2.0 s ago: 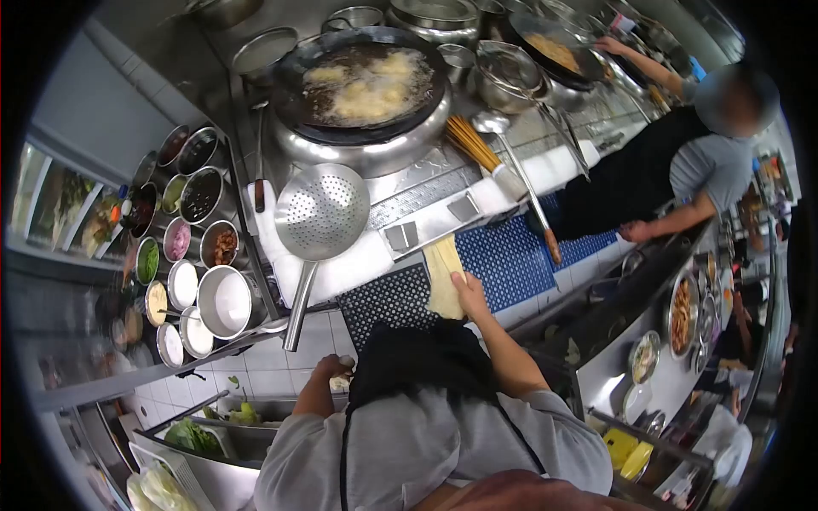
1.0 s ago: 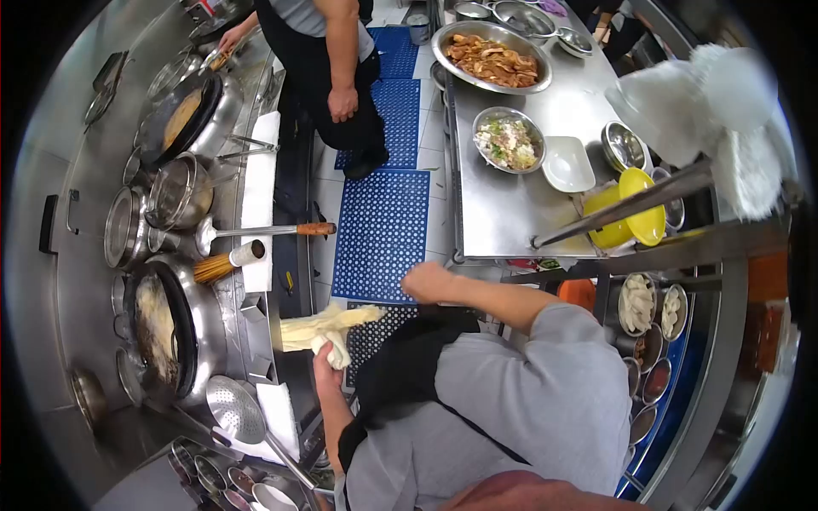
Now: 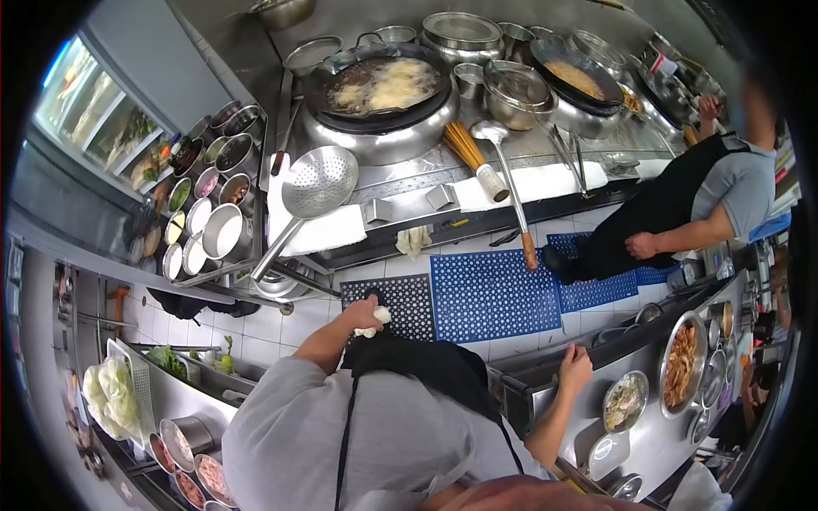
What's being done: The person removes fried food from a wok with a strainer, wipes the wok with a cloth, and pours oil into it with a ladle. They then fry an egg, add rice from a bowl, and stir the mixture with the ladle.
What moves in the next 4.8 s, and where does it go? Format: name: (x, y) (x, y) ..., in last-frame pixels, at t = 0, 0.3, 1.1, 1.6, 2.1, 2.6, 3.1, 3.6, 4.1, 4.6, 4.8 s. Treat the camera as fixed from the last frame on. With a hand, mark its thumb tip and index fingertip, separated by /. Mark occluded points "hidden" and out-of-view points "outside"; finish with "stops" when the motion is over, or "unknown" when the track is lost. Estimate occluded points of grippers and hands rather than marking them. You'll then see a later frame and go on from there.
folded white cloth: (374, 321) (369, 329) (351, 323) (332, 315) (341, 325) (337, 319) (329, 360) (334, 316) (336, 353) (336, 322) (341, 324)
wire mesh strainer: (519, 86) (519, 86) (519, 86) (519, 86) (454, 44) (360, 80) (390, 80) (364, 90) (368, 70) (375, 87) (368, 88)
left hand: (381, 330)/(372, 307) (374, 336)/(367, 315) (360, 328)/(349, 304) (341, 317)/(327, 309) (349, 325)/(335, 322) (346, 320)/(335, 316) (335, 357)/(329, 356) (341, 316)/(333, 316) (342, 350)/(336, 353) (341, 323)/(332, 321) (348, 324)/(340, 318)
right hand: (573, 345)/(575, 352) (570, 347)/(573, 354) (576, 249)/(565, 251) (566, 152)/(559, 153) (486, 124)/(484, 121) (457, 106)/(458, 104) (470, 110)/(467, 108) (412, 110)/(410, 108) (416, 98)/(415, 97) (446, 109)/(440, 110) (441, 111)/(432, 113)

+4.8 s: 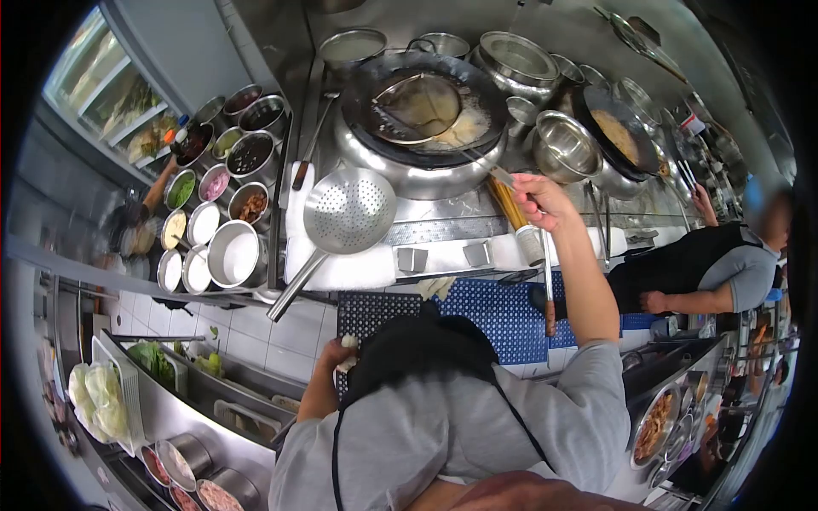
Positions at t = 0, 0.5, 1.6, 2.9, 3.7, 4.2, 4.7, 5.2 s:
folded white cloth: (348, 351) (348, 360) (347, 347) (339, 371) (336, 366) (336, 369) (334, 389) (333, 352)
wire mesh strainer: (417, 107) (450, 18) (455, 52) (401, 80) (421, 98) (410, 71) (400, 87) (462, 85)
left hand: (355, 354)/(346, 344) (354, 357)/(338, 360) (356, 348)/(335, 340) (340, 375)/(337, 373) (341, 372)/(330, 364) (340, 375)/(327, 367) (338, 391)/(330, 390) (341, 353)/(324, 344)
right hand: (517, 185)/(507, 182) (532, 75)/(528, 72) (520, 153)/(518, 140) (471, 178)/(464, 174) (511, 208)/(498, 178) (455, 162)/(455, 136) (471, 185)/(466, 156) (533, 194)/(529, 167)

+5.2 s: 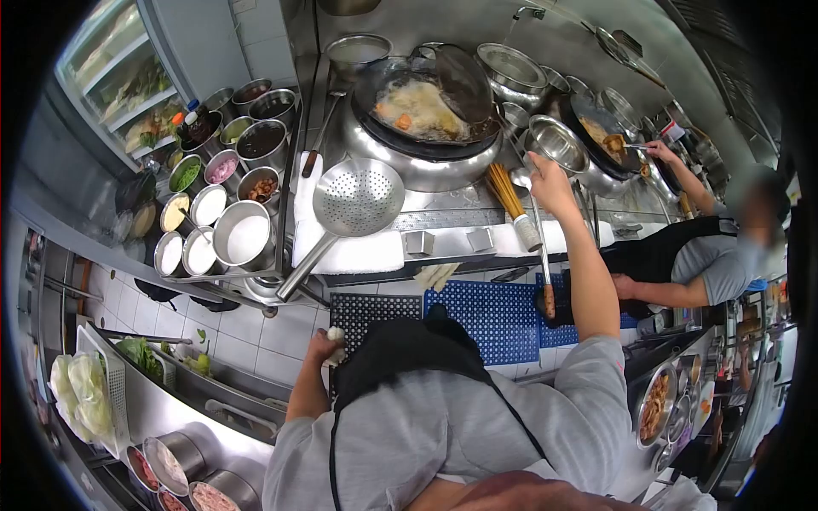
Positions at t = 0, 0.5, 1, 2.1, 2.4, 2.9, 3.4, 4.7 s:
folded white cloth: (335, 344) (322, 387) (334, 364) (332, 365) (336, 360) (345, 364) (344, 362) (368, 332)
wire mesh strainer: (465, 87) (430, 101) (412, 85) (444, 85) (488, 93) (430, 107) (435, 89) (571, 125)
left hand: (344, 343)/(325, 336) (326, 384)/(321, 389) (337, 366)/(329, 367) (336, 369)/(327, 364) (341, 362)/(331, 358) (352, 365)/(341, 364) (354, 370)/(342, 370) (379, 336)/(364, 335)
right hand: (536, 175)/(531, 152) (479, 149)/(478, 144) (495, 159)/(491, 143) (534, 176)/(529, 156) (532, 159)/(527, 146) (500, 159)/(496, 153) (481, 151)/(477, 145) (609, 207)/(604, 198)

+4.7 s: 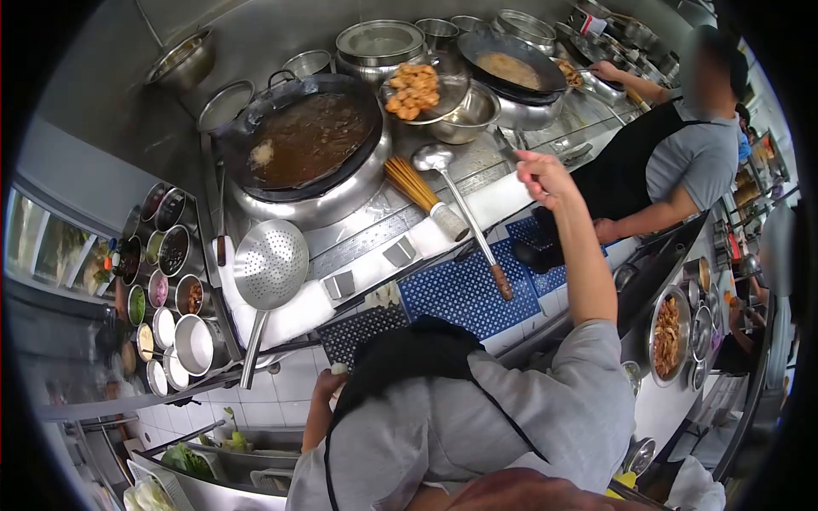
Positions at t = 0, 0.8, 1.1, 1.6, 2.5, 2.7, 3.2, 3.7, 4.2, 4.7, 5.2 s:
folded white cloth: (339, 376) (342, 381) (343, 383) (342, 387) (343, 373) (341, 377) (342, 374) (339, 375) (345, 367) (339, 392) (328, 288)
wire mesh strainer: (428, 93) (455, 99) (397, 58) (294, 129) (411, 77) (467, 68) (461, 86) (458, 97) stops
steel ladle with wooden handle: (464, 211) (464, 211) (464, 211) (464, 211) (464, 211) (464, 211) (464, 211) (464, 211) (435, 190) (331, 157) (326, 154)
left hand: (348, 377)/(338, 377) (350, 383)/(341, 381) (350, 379)/(338, 382) (354, 393)/(345, 387) (352, 374)/(345, 374) (351, 377)/(339, 380) (354, 374)/(338, 375) (348, 381)/(335, 376) (353, 367)/(342, 363) (345, 387)/(341, 386) (334, 282)/(330, 273)
right hand: (521, 164)/(514, 153) (528, 144)/(520, 134) (492, 133)/(484, 115) (362, 171)/(360, 160) (510, 154)/(502, 145) (531, 154)/(533, 138) (518, 165)/(516, 157) (539, 190)/(539, 200) (471, 245)/(471, 234) (357, 162)/(359, 164) (351, 137)/(344, 149)

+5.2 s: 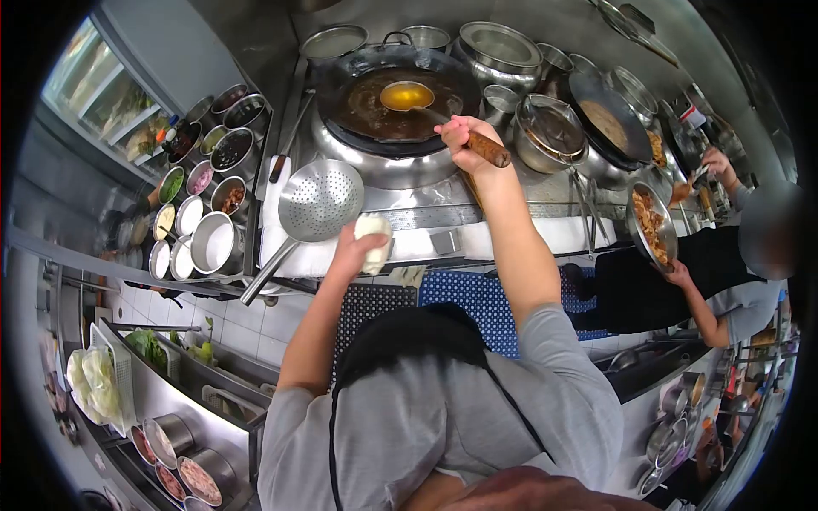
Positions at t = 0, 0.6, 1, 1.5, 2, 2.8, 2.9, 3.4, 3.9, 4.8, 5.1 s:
folded white cloth: (373, 243) (402, 271) (403, 270) (384, 270) (369, 277) (340, 287) (342, 285) (364, 280) (370, 280) (361, 282) (352, 274)
steel ladle with wooden handle: (438, 118) (556, 134) (582, 152) (574, 152) (516, 130) (423, 126) (423, 122) (486, 114) (574, 147) stops
left hand: (382, 239)/(381, 230) (409, 264)/(412, 254) (409, 263)/(414, 255) (389, 263)/(396, 253) (370, 268)/(381, 259) (340, 281)/(353, 270) (342, 278)/(355, 268) (366, 274)/(378, 266) (373, 276)/(384, 266) (365, 276)/(376, 269) (355, 267)/(368, 261)
right hand: (455, 117)/(445, 124) (574, 139)/(556, 140) (590, 163)/(587, 167) (572, 180)/(573, 181) (522, 170)/(523, 160) (433, 124)/(421, 133) (434, 121)/(418, 130) (506, 116)/(486, 119) (581, 149)/(583, 155) (563, 185)/(567, 178) (566, 180)/(574, 170)

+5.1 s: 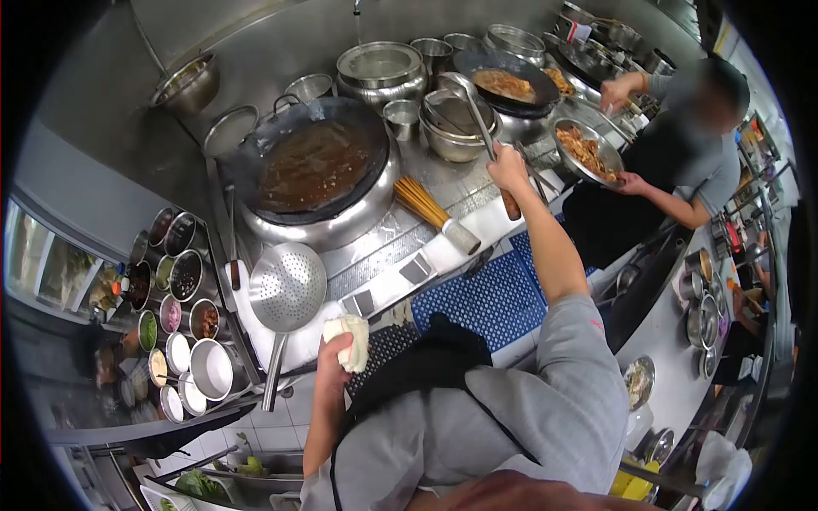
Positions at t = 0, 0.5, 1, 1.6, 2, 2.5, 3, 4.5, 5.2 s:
folded white cloth: (348, 342) (357, 293) (358, 291) (349, 349) (343, 366) (362, 353) (380, 336) (362, 376) (420, 331)
steel ladle with wooden handle: (483, 130) (414, 24) (382, 49) (351, 165) (338, 178) (371, 142) (476, 122) (353, 172) (399, 142)
left hand: (348, 336)/(356, 324) (356, 285)/(356, 281) (359, 287)/(351, 278) (348, 343)/(354, 327) (341, 362)/(348, 348) (362, 347)/(369, 334) (381, 328)/(385, 318) (363, 371)/(366, 358) (429, 342)/(421, 334)
right hand: (493, 160)/(495, 148) (417, 41)/(417, 41) (398, 73)/(389, 69) (361, 178)/(366, 181) (351, 167)/(345, 180) (389, 133)/(373, 145) (485, 119)/(487, 123) (359, 171)/(363, 172) (408, 135)/(409, 141)

